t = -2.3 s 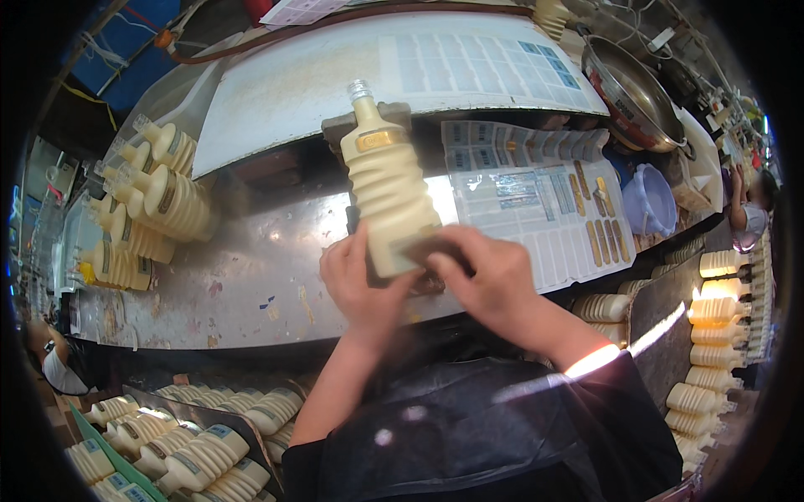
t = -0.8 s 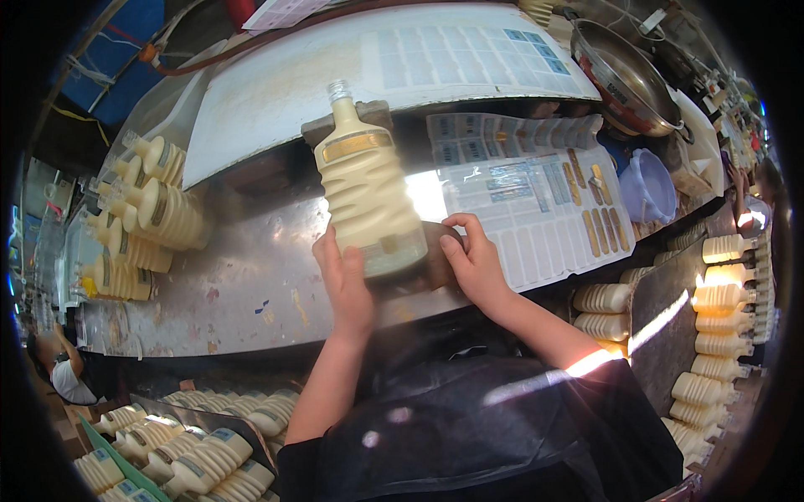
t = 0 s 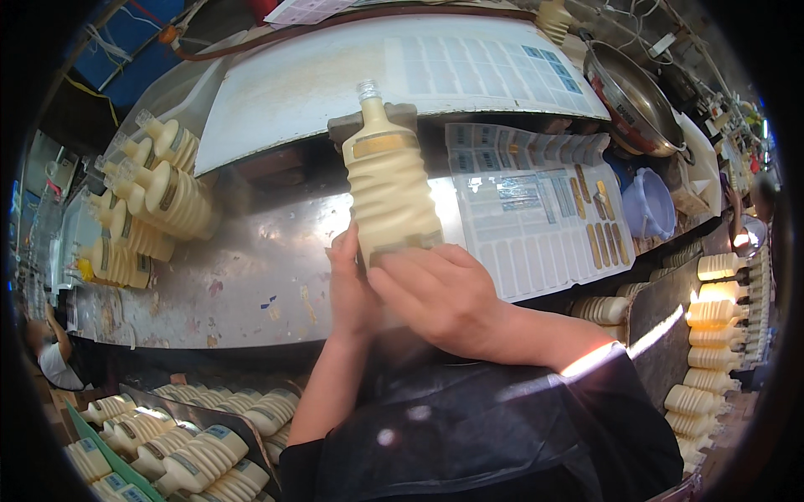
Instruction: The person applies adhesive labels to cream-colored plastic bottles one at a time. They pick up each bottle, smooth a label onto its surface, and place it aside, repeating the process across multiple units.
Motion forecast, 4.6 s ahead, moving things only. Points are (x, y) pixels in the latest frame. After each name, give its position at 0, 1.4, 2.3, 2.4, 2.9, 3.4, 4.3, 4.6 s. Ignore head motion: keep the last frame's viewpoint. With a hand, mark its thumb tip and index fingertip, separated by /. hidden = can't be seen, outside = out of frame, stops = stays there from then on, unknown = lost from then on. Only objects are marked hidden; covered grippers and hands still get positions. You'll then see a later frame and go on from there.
brown squeegee card: (392, 256) (466, 234) (515, 276) (511, 269) hidden hidden hidden hidden
narrow blue-grey strip label: hidden hidden (510, 205) (506, 205) (505, 261) (503, 296) (370, 168) (386, 162)
left hand: (332, 235)/(371, 208) (390, 262)/(370, 226) (389, 269)/(377, 221) (392, 271)/(376, 221) (398, 267)/(375, 220) (403, 270)/(371, 222) (345, 179)/(337, 164) (360, 149)/(354, 151)
right hand: (398, 299)/(389, 282) (470, 210)/(461, 204) (521, 241)/(519, 222) (516, 237)/(519, 214) (528, 292)/(526, 261) (518, 315)/(521, 293) (422, 161)/(397, 152) (426, 156)/(403, 140)

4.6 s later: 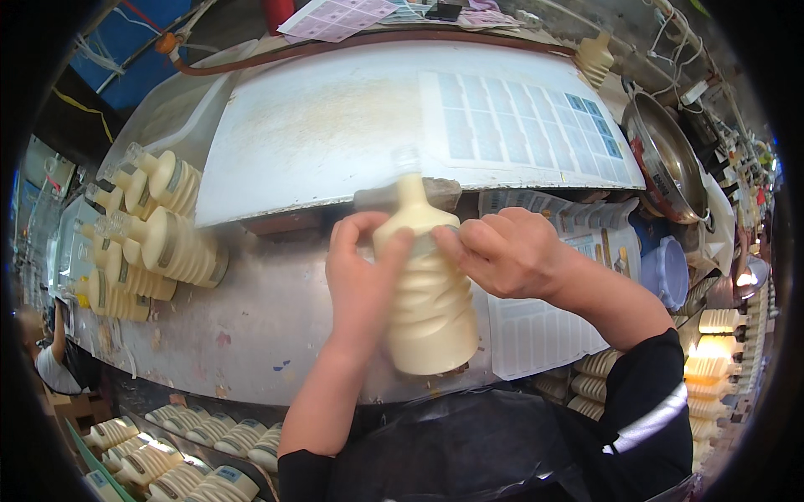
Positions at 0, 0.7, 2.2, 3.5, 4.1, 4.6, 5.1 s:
brown squeegee card: hidden (495, 275) (502, 282) (481, 293) (472, 299) (476, 304) (473, 298)
narrow blue-grey strip label: (421, 245) (416, 242) (429, 241) (410, 243) (407, 245) stops
left hand: (393, 226)/(383, 220) (380, 240)/(376, 226) (391, 256)/(377, 224) (387, 269)/(369, 226) (372, 245)/(367, 226) (361, 251)/(363, 220) (358, 244)/(363, 224)
right hand: (467, 246)/(446, 229) (483, 231)/(470, 209) (472, 214)/(452, 213) (455, 231)/(433, 217) (439, 235)/(432, 219) (449, 236)/(428, 215) (445, 227)/(429, 218)

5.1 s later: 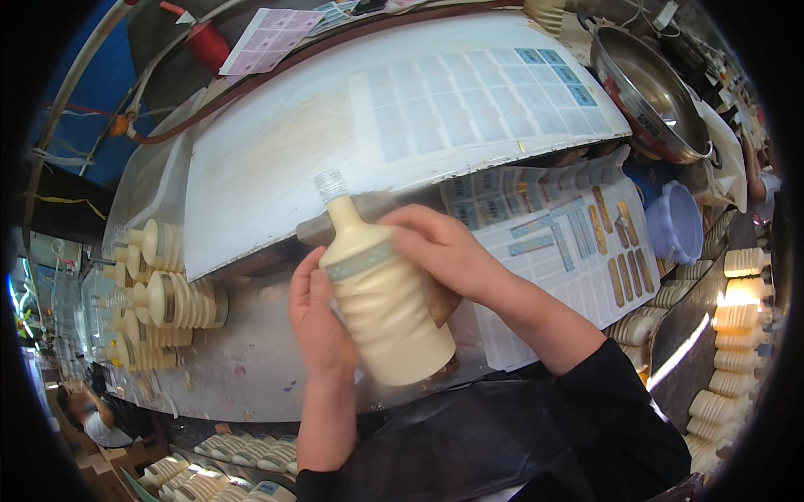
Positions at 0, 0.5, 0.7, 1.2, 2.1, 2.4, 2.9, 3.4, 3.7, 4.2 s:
brown squeegee card: (441, 301) (445, 289) (448, 308) (450, 303) (383, 201) (355, 217) (387, 205) (364, 209) (320, 210) (365, 214)
left hand: (318, 271)/(321, 249) (325, 273)/(314, 246) (340, 282)/(321, 248) (329, 282)/(316, 248) (297, 267)/(332, 244) (337, 265)/(335, 246) (374, 301)/(345, 258) (405, 295)/(347, 262) (413, 293)/(347, 262) (399, 284)/(339, 258)
right hand: (394, 237)/(381, 229) (406, 230)/(388, 223) (405, 247)/(383, 235) (408, 237)/(392, 224) (386, 189)/(382, 162) (365, 203)/(357, 169) (395, 196)/(384, 162) (369, 196)/(363, 161) (339, 229)/(329, 194) (371, 203)/(359, 171)

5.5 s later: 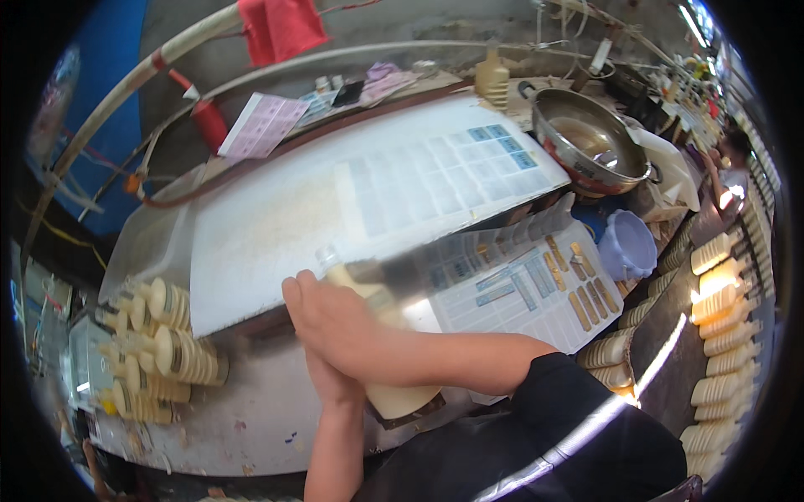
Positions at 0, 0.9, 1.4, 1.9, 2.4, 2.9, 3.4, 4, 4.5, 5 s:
cream ribbed plastic bottle: (377, 333) (375, 349) (376, 345) stops
brown squeegee card: hidden (482, 177) hidden hidden hidden (458, 408) (463, 405) (456, 407) (428, 365) (390, 429)
narrow blue-grey strip label: hidden (349, 319) (351, 314) (354, 300) stops
blue rectangular label: (479, 133) (479, 131) (493, 194) (398, 396) (401, 390) stops
left hand: (336, 323)/(327, 309) (313, 330)/(322, 319) (319, 342)/(317, 325) (376, 397)/(357, 380) (384, 385)/(352, 373) (391, 385)/(353, 372) (385, 388)/(349, 373) (390, 387)/(352, 371) (402, 394)/(354, 371) (348, 394)/(352, 372)
right hand: (310, 313)/(303, 299) (482, 147)/(482, 150) (505, 220)/(501, 207) (439, 392)/(421, 395) (441, 393)/(436, 385) (415, 380)/(434, 352) (417, 377)/(434, 349) (414, 376)/(434, 349) (424, 359)/(419, 341) (410, 421)/(401, 411)

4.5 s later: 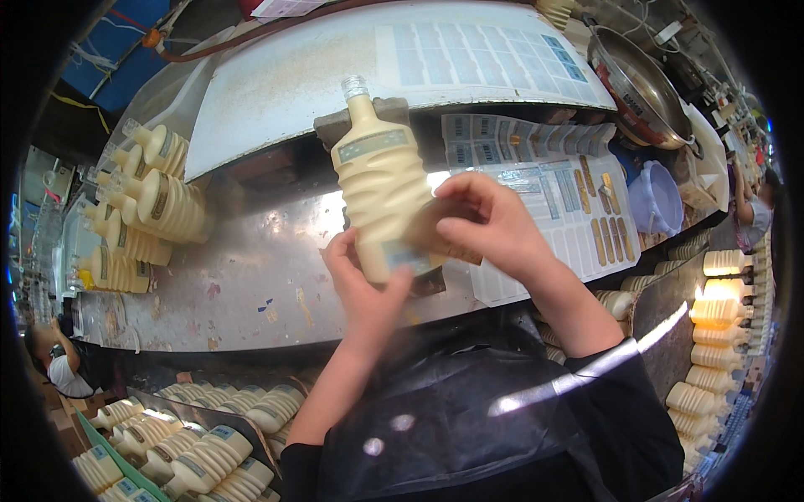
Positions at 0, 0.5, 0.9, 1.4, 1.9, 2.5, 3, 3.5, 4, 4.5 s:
cream ribbed plastic bottle: (386, 196) (388, 196) (387, 194) (390, 195) (386, 196) (393, 194) (297, 248) (135, 286) hidden hidden
cream ribbed plastic bottle: hidden hidden hidden hidden hidden hidden hidden hidden (719, 388) (691, 393)
brown squeegee card: (442, 230) (384, 298) (440, 237) (382, 258) (431, 252) (389, 263) (483, 194) (557, 204) (669, 336) (701, 403)
narrow blue-grey strip label: (373, 144) (373, 145) (373, 146) (375, 143) (374, 143) (385, 148) (275, 237) hidden hidden hidden
blue rectangular label: (404, 256) (407, 250) (408, 257) (407, 244) (402, 256) (417, 246) (376, 268) hidden hidden hidden
left hand: (402, 267)/(353, 230) (341, 255)/(351, 233) (372, 244)/(353, 226) (330, 240)/(351, 224) (325, 178)/(330, 160) (368, 98)/(351, 80) (192, 195)/(194, 200) (90, 274)/(88, 282) unknown
right hand: (440, 221)/(438, 199) (409, 293)/(402, 275) (439, 244)/(440, 213) (393, 307)/(389, 298) (435, 250)/(446, 226) (405, 306)/(383, 296) (490, 181)/(485, 159) (562, 188)/(554, 173) (617, 232)/(604, 241) (722, 396)/(728, 414)

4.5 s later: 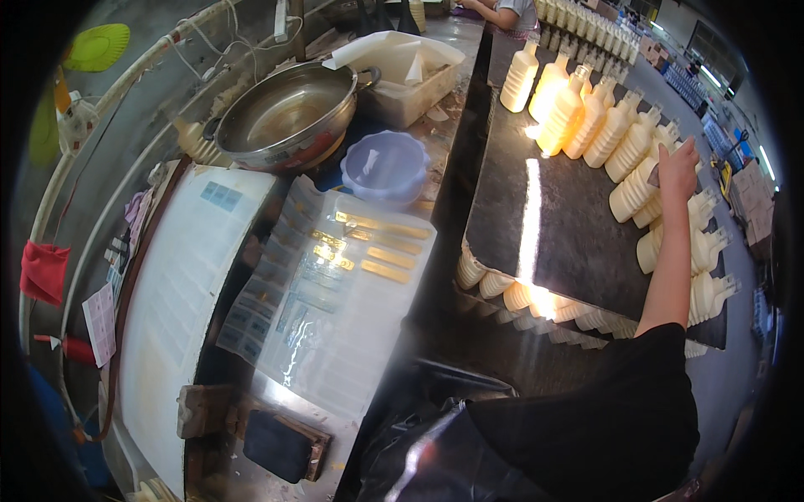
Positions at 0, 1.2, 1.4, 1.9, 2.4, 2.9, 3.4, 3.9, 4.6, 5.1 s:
cream ribbed plastic bottle: (637, 188) (243, 432) (232, 434) (247, 426) (246, 428) (247, 426) (239, 431) stops
brown squeegee card: (656, 176) (238, 345) (278, 396) (320, 418) (361, 340) hidden hidden hidden hidden (353, 446)
narrow blue-grey strip label: hidden hidden hidden (284, 334) (301, 322) (341, 358) (358, 381) (349, 396) (345, 416) (298, 445)
left hand: (119, 496)/(116, 498) (283, 427)/(237, 393) (257, 429)/(227, 420) (260, 433)/(231, 433) (248, 442)/(223, 440) (247, 441)/(223, 438) (356, 421)/(361, 413) (361, 397)/(382, 391) (343, 398)/(350, 389) (301, 432)/(305, 428)
right hand: (664, 144)/(688, 140) (170, 350)/(181, 327) (222, 406)/(223, 378) (277, 401)/(266, 385) (331, 314)/(321, 304) (383, 357)/(371, 341) (403, 368)/(385, 360) (384, 383)/(374, 378) (368, 403)/(351, 398) (319, 444)/(268, 420)

